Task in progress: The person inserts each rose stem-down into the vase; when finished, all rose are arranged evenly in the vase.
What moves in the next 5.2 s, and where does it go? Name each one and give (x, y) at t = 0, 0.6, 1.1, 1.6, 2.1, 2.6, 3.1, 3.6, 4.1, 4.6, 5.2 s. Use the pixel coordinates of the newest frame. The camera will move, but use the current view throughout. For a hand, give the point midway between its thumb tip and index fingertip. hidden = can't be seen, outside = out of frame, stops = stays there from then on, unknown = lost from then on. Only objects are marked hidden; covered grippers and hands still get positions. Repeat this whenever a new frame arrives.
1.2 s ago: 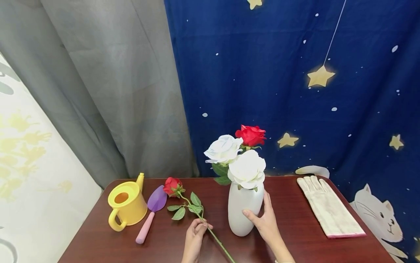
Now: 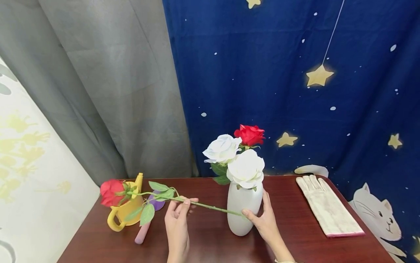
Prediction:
red rose with long leafy stem: (156, 194) (134, 197) (135, 194) (139, 186) (152, 162) (176, 154) (207, 151) (209, 151) (215, 145) (215, 154) (226, 158)
left hand: (184, 200) (169, 191) (174, 186) (178, 181) (198, 170) (219, 173) (230, 179) (229, 175) (225, 162) (224, 174) (233, 176)
right hand: (247, 197) (247, 197) (247, 197) (247, 216) stops

